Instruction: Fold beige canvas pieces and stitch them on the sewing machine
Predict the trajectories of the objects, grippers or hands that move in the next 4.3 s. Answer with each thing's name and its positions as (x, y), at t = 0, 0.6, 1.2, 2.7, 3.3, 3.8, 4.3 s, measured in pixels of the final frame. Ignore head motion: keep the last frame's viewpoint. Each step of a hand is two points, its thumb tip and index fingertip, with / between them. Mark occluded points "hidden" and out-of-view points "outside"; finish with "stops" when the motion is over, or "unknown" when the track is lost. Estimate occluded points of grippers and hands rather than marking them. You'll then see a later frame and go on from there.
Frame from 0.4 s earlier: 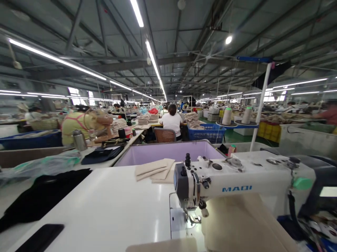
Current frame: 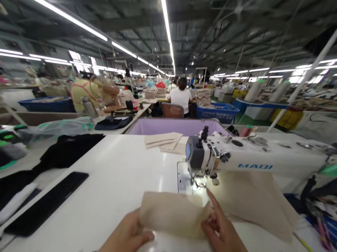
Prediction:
beige canvas piece: (174, 213) (177, 213) (173, 210) stops
left hand: (152, 230)/(159, 214) (153, 216)/(158, 208) (148, 218)/(152, 210) (143, 215)/(148, 211) (147, 215)/(148, 210) (146, 216)/(146, 212) (147, 217)/(146, 213)
right hand: (208, 219)/(212, 191) (205, 223)/(198, 214) (201, 218)/(196, 213) (197, 216)/(194, 208) (199, 214)/(193, 209) stops

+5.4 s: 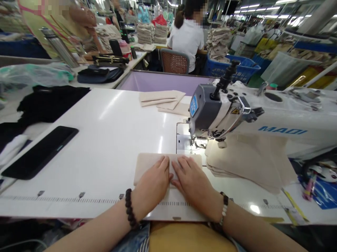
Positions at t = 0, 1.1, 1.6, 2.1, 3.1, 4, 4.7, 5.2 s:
beige canvas piece: (168, 169) (170, 163) (182, 142) (184, 140) (185, 139) (183, 128) (169, 136) (169, 155)
left hand: (171, 172)/(170, 163) (167, 177)/(169, 165) (188, 153)/(190, 147) (189, 152)/(191, 145) (190, 157)/(188, 159) (189, 146)/(190, 145) (189, 152)/(187, 151) (193, 170)/(190, 163)
right hand: (171, 180)/(172, 162) (183, 171)/(182, 156) (198, 162)/(192, 159) (199, 160)/(194, 158) (198, 161)/(195, 161) (197, 154)/(193, 150) (197, 155)/(194, 151) (199, 159)/(196, 161)

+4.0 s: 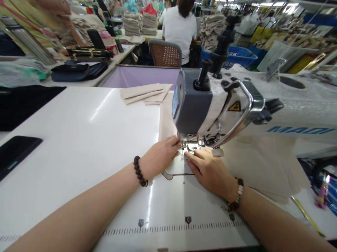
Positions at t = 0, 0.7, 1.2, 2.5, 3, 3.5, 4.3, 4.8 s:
beige canvas piece: (172, 130) (155, 141) (154, 165) (153, 137) (149, 138) (142, 157) (173, 143) (174, 142)
left hand: (180, 151)/(181, 149) (180, 159)/(178, 157) (184, 182)/(182, 172) (177, 150)/(183, 148) (171, 151)/(172, 141) (118, 141)/(128, 106) (177, 163)/(180, 153) (178, 161)/(181, 151)
right hand: (189, 161)/(184, 155) (189, 162)/(186, 157) (191, 169)/(188, 169) (189, 162)/(185, 158) unknown

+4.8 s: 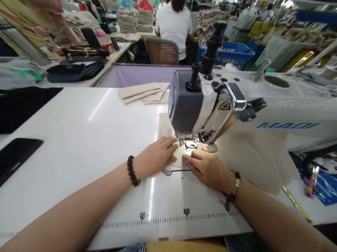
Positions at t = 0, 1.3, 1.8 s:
beige canvas piece: (172, 140) (171, 133) (169, 128)
left hand: (176, 157)/(179, 148) (178, 154)/(178, 156) (179, 148)/(182, 147)

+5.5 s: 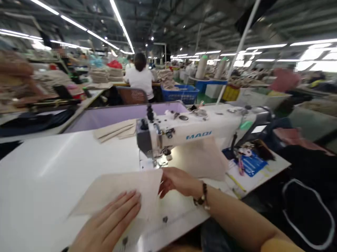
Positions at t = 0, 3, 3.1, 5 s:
beige canvas piece: (124, 194) (117, 142) stops
beige canvas piece: (196, 160) (192, 162) (190, 161) (142, 206)
left hand: (119, 227)/(139, 209) (124, 233)/(140, 218) (124, 235)/(139, 218) (109, 234)/(115, 223)
right hand: (158, 169)/(152, 183) (189, 164)/(192, 168) (192, 163)/(195, 167) (170, 201)/(162, 195)

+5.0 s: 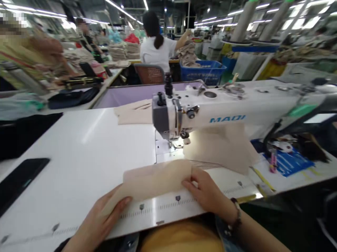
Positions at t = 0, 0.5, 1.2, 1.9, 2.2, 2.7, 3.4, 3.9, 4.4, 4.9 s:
left hand: (128, 196)/(134, 188) (127, 193)/(126, 176) (131, 194)/(133, 183) (127, 195)/(132, 183) (127, 192)/(131, 182) (128, 188)/(132, 181) (131, 187)/(131, 182) (135, 185)/(146, 181) (162, 187)/(158, 168) (135, 198)/(139, 180)
right hand: (184, 181)/(176, 174) (181, 184)/(175, 179) (179, 179)/(177, 172) (178, 177)/(177, 171) (177, 178)/(177, 171) (178, 176)/(176, 171) (179, 173)/(174, 170) (179, 172)/(174, 165) (163, 186)/(155, 170) (164, 185)/(157, 171)

